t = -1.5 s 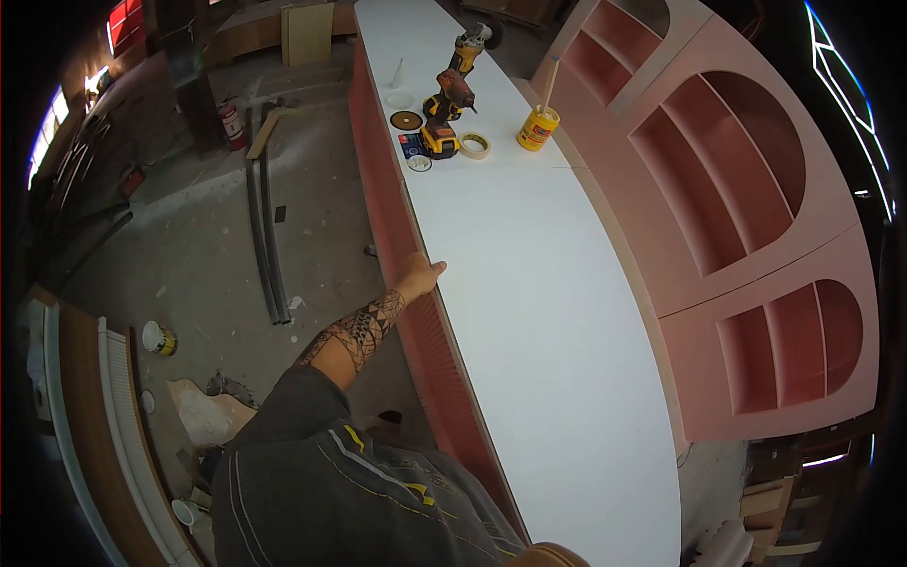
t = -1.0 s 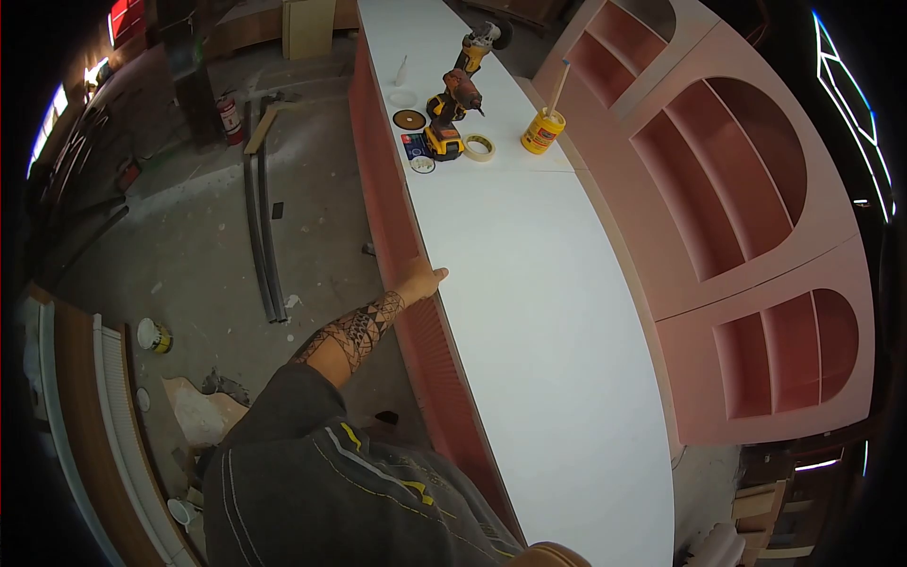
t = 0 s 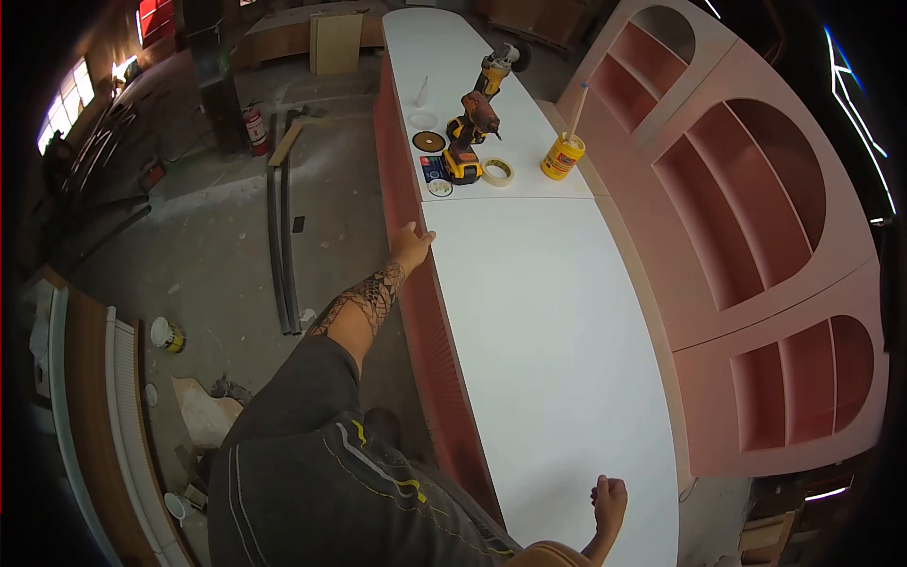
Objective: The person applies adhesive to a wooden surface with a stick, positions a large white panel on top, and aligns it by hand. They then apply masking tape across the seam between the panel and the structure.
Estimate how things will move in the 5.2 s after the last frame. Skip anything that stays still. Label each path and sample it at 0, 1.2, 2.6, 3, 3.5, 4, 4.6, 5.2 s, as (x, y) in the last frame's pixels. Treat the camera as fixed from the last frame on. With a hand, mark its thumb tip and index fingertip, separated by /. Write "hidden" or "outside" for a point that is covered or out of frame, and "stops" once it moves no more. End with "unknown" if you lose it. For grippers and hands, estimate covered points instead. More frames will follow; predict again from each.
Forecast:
large white panel: (556, 354) (579, 357) (599, 537) outside outside outside outside (581, 492)
left hand: (434, 234)/(410, 224) (431, 228)/(418, 209) (562, 326)/(579, 309) (654, 523)/(666, 517) (669, 554)/(681, 538) (667, 558)/(678, 541) (663, 559)/(684, 546) (583, 479)/(597, 458)
right hand: (600, 479)/(599, 486) (552, 275)/(559, 279) outside outside outside stops

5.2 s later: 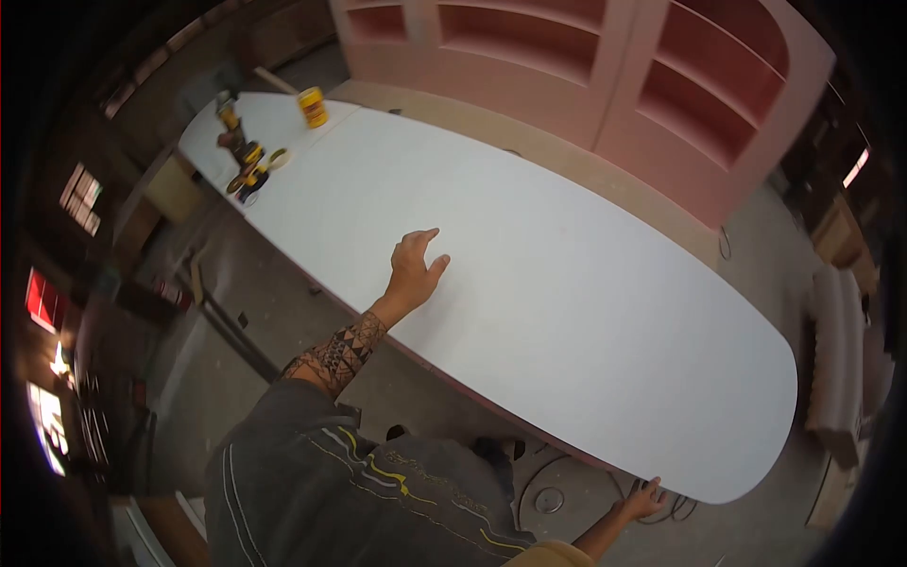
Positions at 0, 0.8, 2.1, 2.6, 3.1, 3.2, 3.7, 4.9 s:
large white panel: (539, 298) (324, 208) (310, 179) (325, 179) (352, 206) (354, 206) (360, 219) (343, 212)
left hand: (447, 266)/(439, 238) (238, 257)/(242, 260) (254, 220)/(252, 223) stops
right hand: (660, 479)/(665, 491) (328, 236)/(330, 225) (258, 217)/(261, 204) (263, 212)/(263, 198) (346, 129)/(370, 110) (347, 128)/(373, 109) (355, 128)/(381, 107) (340, 137)/(356, 120)

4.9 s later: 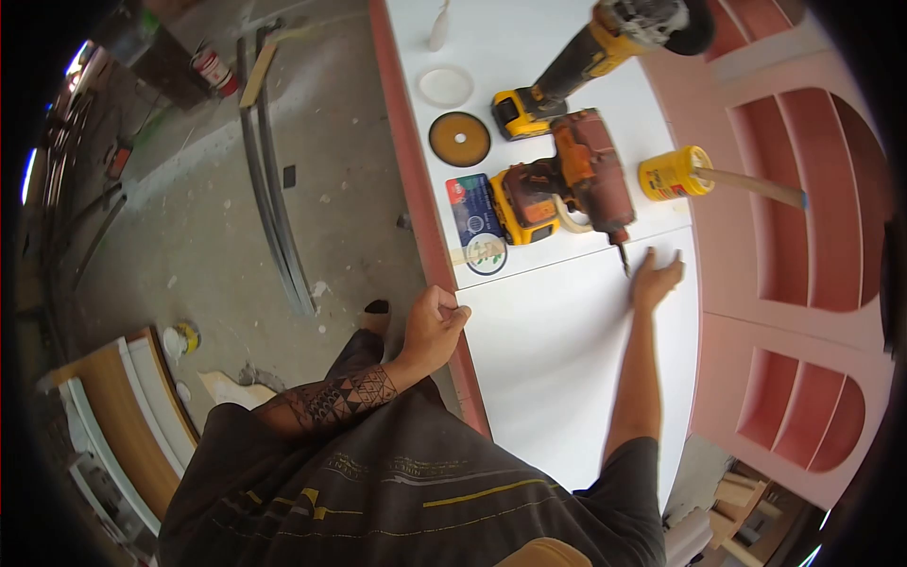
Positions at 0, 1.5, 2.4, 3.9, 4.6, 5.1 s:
large white panel: (567, 369) (605, 428) stops
masking tape roll: (572, 217) (601, 336) (578, 389) (531, 348) (511, 344) (504, 346)
left hand: (467, 310)/(453, 308) (618, 351)/(612, 343) (540, 419)/(567, 397) (487, 398)/(507, 387) (474, 400)/(489, 388) (467, 406)/(480, 393)
right hand: (649, 250)/(679, 254) (585, 368)/(599, 363) (572, 439)/(621, 409) (522, 406)/(562, 391) (494, 402)/(527, 395) (488, 404)/(524, 394)

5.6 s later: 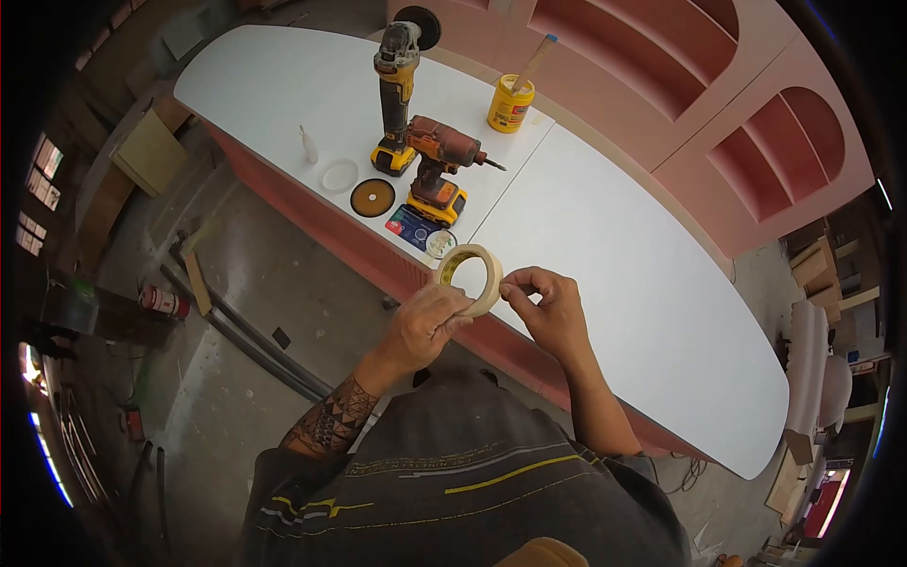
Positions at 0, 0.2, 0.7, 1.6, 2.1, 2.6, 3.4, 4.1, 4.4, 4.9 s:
masking tape roll: (469, 279) (457, 283) (453, 293) (515, 316) (461, 339) (377, 371) (389, 386) (432, 325) hidden hidden
strip of masking tape: hidden hidden hidden hidden hidden hidden (412, 379) (465, 288) (465, 284) (468, 280)
left hand: (469, 320)/(469, 302) (460, 323)/(459, 306) (465, 329)/(460, 313) (527, 354)/(521, 336) (475, 377)/(468, 361) (396, 410)/(387, 394) (404, 392)/(394, 387) (452, 314)/(436, 334) (452, 310)/(436, 329) (456, 304)/(439, 324)
right hand: (504, 288)/(508, 283) (495, 289)/(498, 285) (488, 301)/(490, 285) (544, 314)/(543, 309) (489, 350)/(490, 332) (413, 379)/(417, 366) (429, 374)/(438, 367) (491, 250)/(498, 249) stops

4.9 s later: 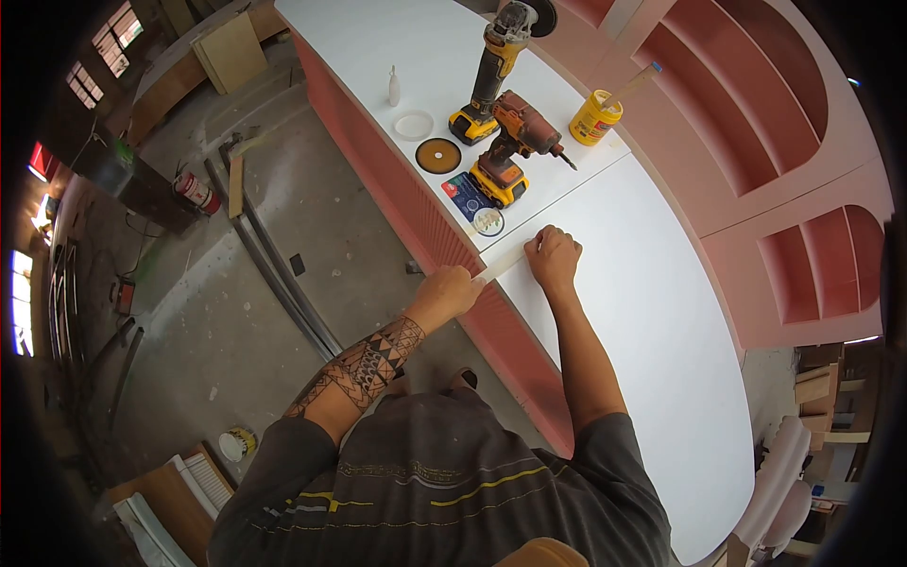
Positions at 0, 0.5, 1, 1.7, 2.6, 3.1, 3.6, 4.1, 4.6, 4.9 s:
masking tape roll: hidden hidden hidden hidden (457, 307) (457, 303) (456, 301) (352, 344) (483, 219) (483, 220)
strip of masking tape: (503, 264) (514, 262) (514, 262) (507, 266) (484, 285) stops
left hand: (484, 281)/(460, 295) (495, 279)/(477, 280) (495, 278)/(476, 283) (494, 279)/(470, 290) (454, 304)/(457, 302) (456, 302)/(459, 295) (456, 304)/(457, 292) (367, 354)/(363, 344) (475, 243)/(488, 223) (440, 272)/(432, 249)
right hand: (535, 242)/(541, 242) (546, 240)/(551, 241) (547, 242)/(552, 243) (520, 266)/(533, 243) (497, 264)/(538, 240) stops

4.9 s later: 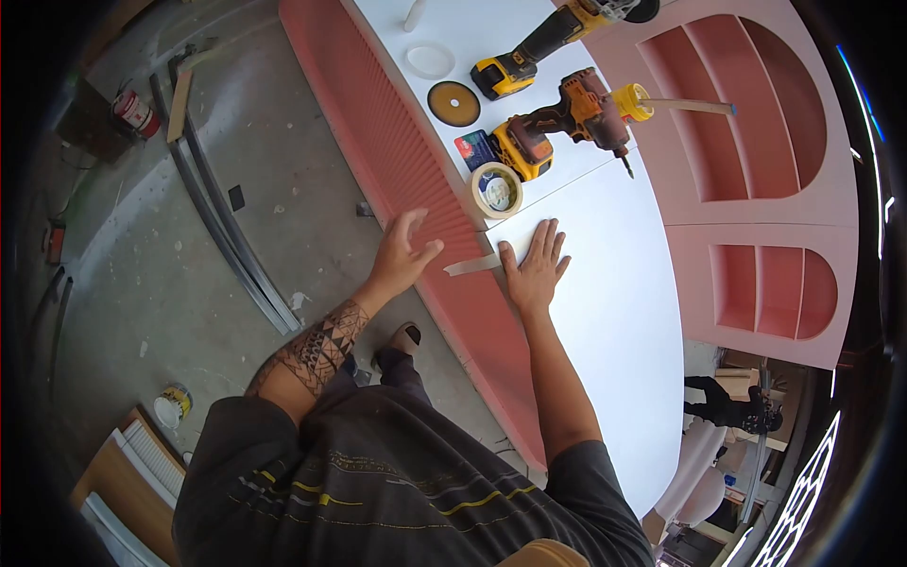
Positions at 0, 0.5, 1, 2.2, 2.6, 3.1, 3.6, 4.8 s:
strip of masking tape: (478, 264) (483, 267) (495, 262) (492, 258) (489, 257) (493, 257) (501, 259) (513, 250)
left hand: (439, 246)/(433, 217) (450, 272)/(452, 270) (465, 256)/(466, 262) (477, 249)/(481, 256) (475, 251)/(479, 255) (467, 258)/(477, 257) (474, 252)/(493, 249) (456, 234)/(503, 241)

